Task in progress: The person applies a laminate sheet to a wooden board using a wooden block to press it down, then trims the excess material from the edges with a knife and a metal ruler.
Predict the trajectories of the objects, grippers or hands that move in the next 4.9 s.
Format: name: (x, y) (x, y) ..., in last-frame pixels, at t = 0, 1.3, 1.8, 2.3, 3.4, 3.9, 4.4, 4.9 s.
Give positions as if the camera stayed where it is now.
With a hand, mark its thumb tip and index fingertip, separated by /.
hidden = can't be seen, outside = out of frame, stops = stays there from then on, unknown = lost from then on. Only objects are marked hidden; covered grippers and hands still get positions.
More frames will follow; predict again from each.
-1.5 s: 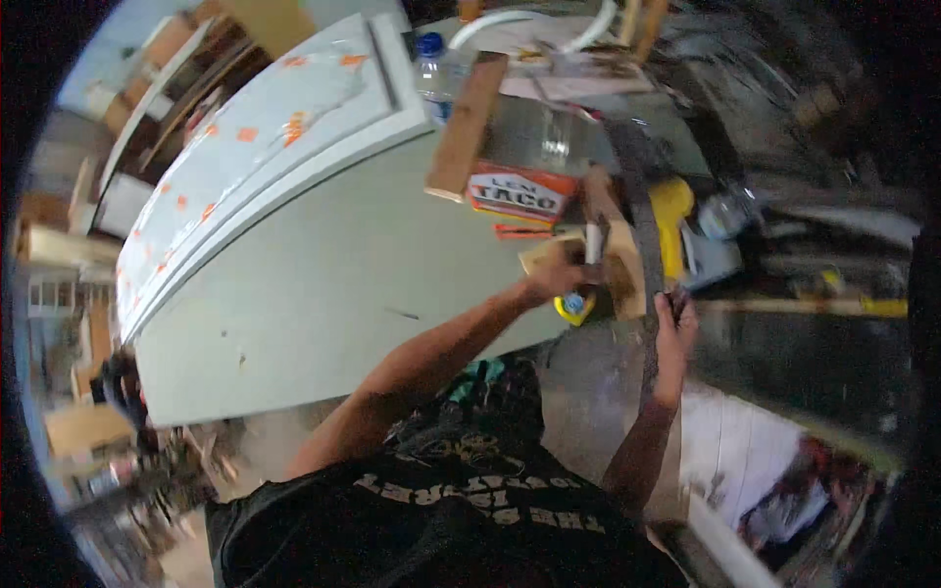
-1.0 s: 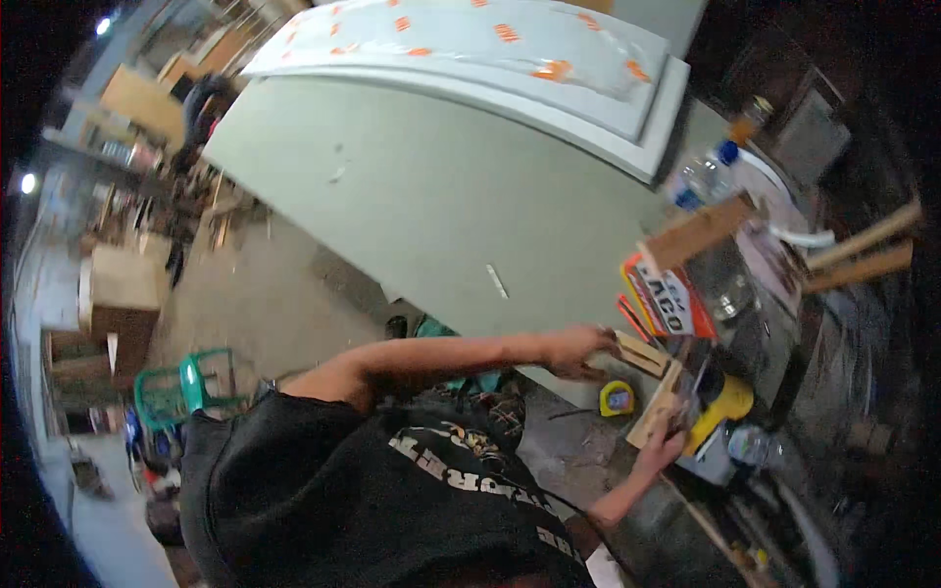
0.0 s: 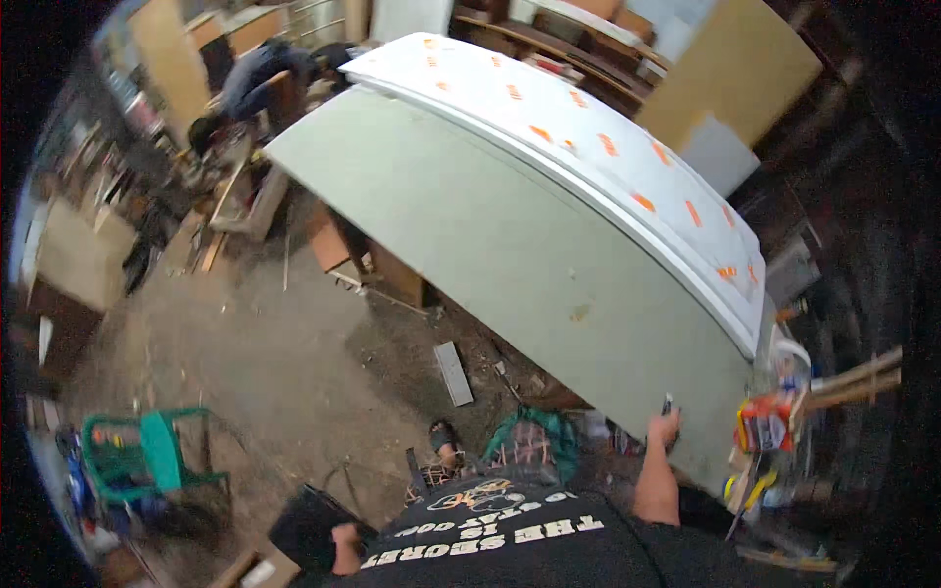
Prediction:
utility knife: (668, 407) (671, 396) (681, 431) (725, 459) (716, 396) stops
left hand: (364, 516)/(358, 519) (367, 429)/(367, 430) (370, 405)/(369, 406) (404, 414)/(401, 413) (354, 411)/(355, 413) (284, 420)/(287, 428) (266, 341)/(269, 344) (269, 319)/(272, 321)
right hand: (661, 412)/(672, 407) (662, 404)/(674, 401) (677, 425)/(677, 431) (727, 456)/(724, 468) (543, 303)/(563, 289) (493, 214)/(505, 206) (522, 152)/(531, 144) (524, 156)/(530, 147)

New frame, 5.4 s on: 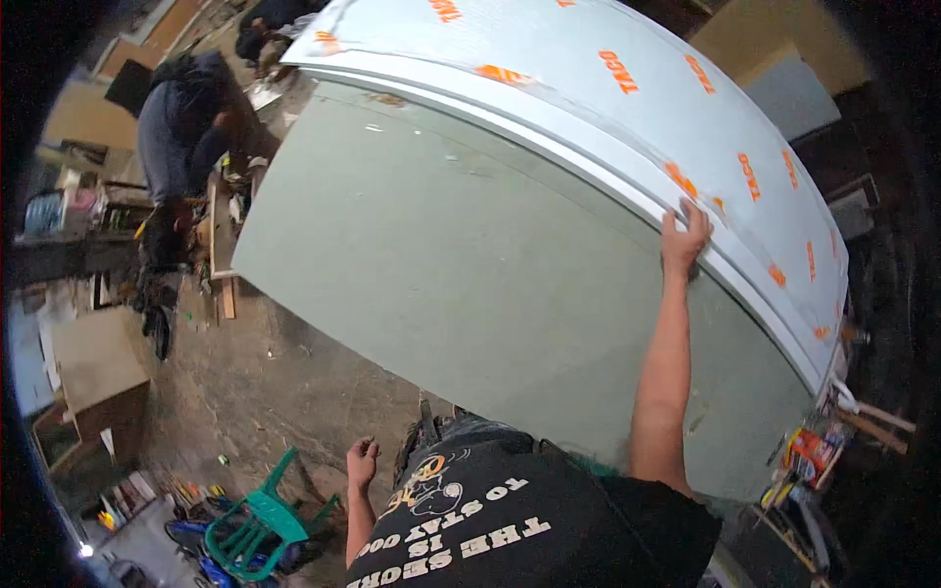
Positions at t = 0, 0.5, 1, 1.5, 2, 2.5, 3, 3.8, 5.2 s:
white panel with TACO-printed film: (676, 110) (676, 110) (676, 110) (676, 110) (574, 64) (652, 115) (612, 58) (627, 84) (717, 153)
left hand: (373, 444)/(373, 440) (353, 451)/(354, 450) (274, 371)/(278, 372) (230, 216)/(236, 217) (303, 47)/(315, 54) (325, 47)/(335, 51) (282, 96)/(291, 96) (293, 89)/(303, 84) (455, 165)/(447, 155)
right hand: (679, 215)/(685, 201) (636, 243)/(638, 243) (462, 308)/(469, 303) (466, 312)/(472, 311) (354, 276)/(361, 275) (342, 255)/(349, 255) (347, 137)/(354, 137) (386, 454)/(394, 452) (797, 293)/(786, 284)

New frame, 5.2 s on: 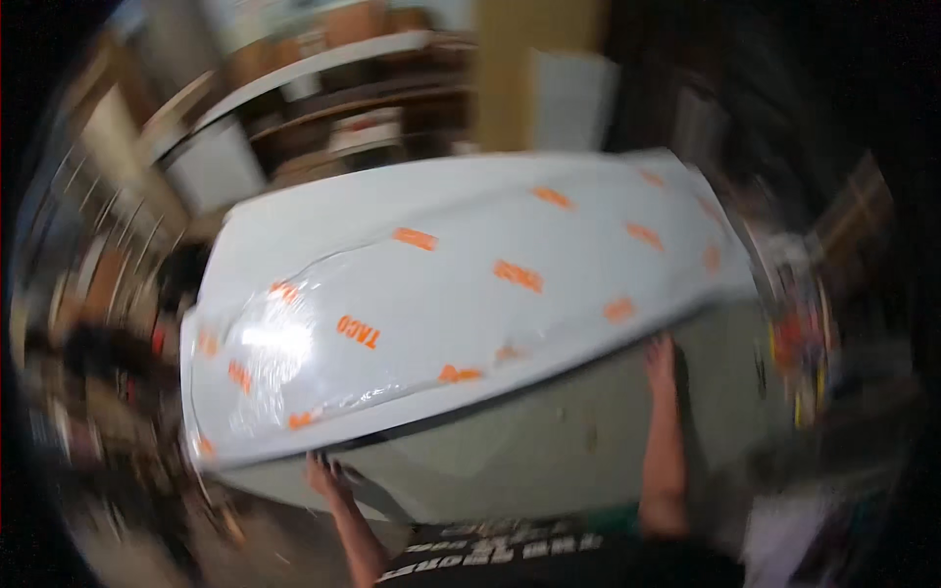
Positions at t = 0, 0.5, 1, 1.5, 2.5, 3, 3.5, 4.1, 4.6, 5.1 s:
white panel with TACO-printed film: (470, 301) (447, 285) (431, 288) (436, 283) (561, 239) (597, 229) (565, 234) (490, 264) (440, 281) (450, 274)
left hand: (304, 457)/(301, 446) (371, 402)/(380, 393) (401, 380)/(410, 365) (433, 376)/(438, 364) (417, 339)/(424, 328) (400, 317)/(409, 304) (400, 352)/(414, 339) (408, 360)/(414, 352) (425, 351)/(432, 347) (436, 342)/(437, 344)
right hand: (658, 317)/(648, 313) (663, 266)/(650, 268) unknown

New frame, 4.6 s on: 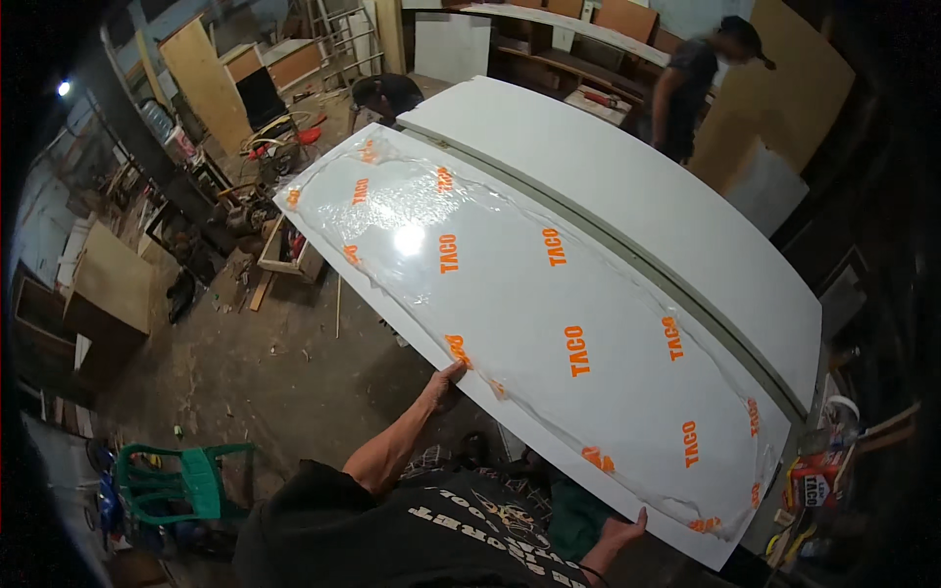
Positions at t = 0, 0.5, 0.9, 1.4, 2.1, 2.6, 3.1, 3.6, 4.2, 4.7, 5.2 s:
white panel with TACO-printed film: (529, 323) (535, 325) (529, 317) (498, 286) (556, 270) stops
left hand: (459, 360)/(468, 361) (469, 363)/(471, 364) (423, 339)/(435, 354) (473, 380)/(473, 395) (286, 504)/(291, 507) (274, 397)/(279, 404) (248, 358)/(250, 365) (209, 343)/(215, 360) (201, 341)/(200, 355) (164, 316)/(164, 323) (155, 321)/(155, 327)
right hand: (647, 509)/(641, 496) (639, 503)/(629, 492) (588, 478)/(581, 472) (512, 345)/(512, 338) (482, 296)/(482, 299) (450, 250)/(450, 254) (257, 203)/(259, 202) (204, 294)/(205, 296) (245, 307)/(245, 302) (145, 263)/(153, 269) (124, 211)/(123, 209)

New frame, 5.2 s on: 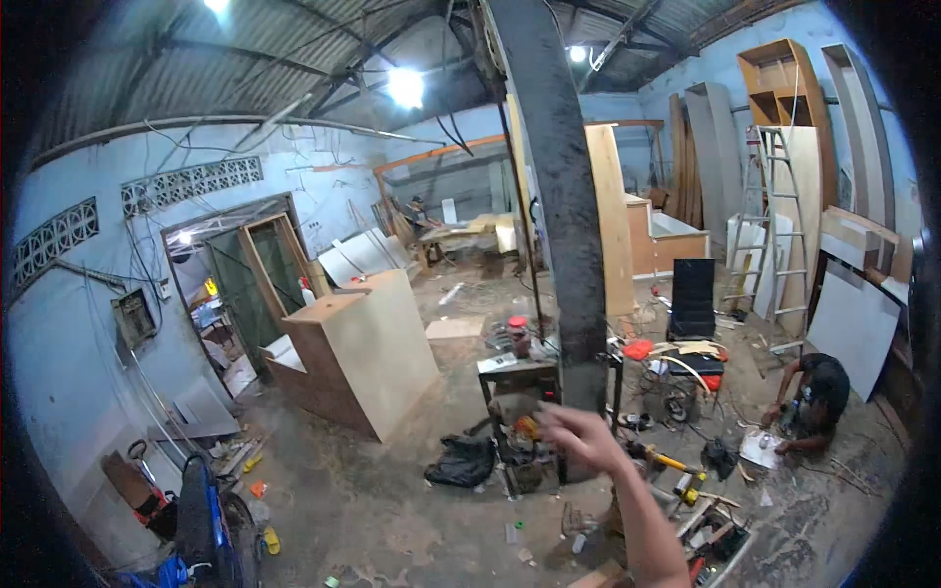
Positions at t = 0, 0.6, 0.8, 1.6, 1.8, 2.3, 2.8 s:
left hand: outside outside outside (727, 575)/(724, 576) (756, 569)/(752, 567) (765, 578)/(757, 579) outside

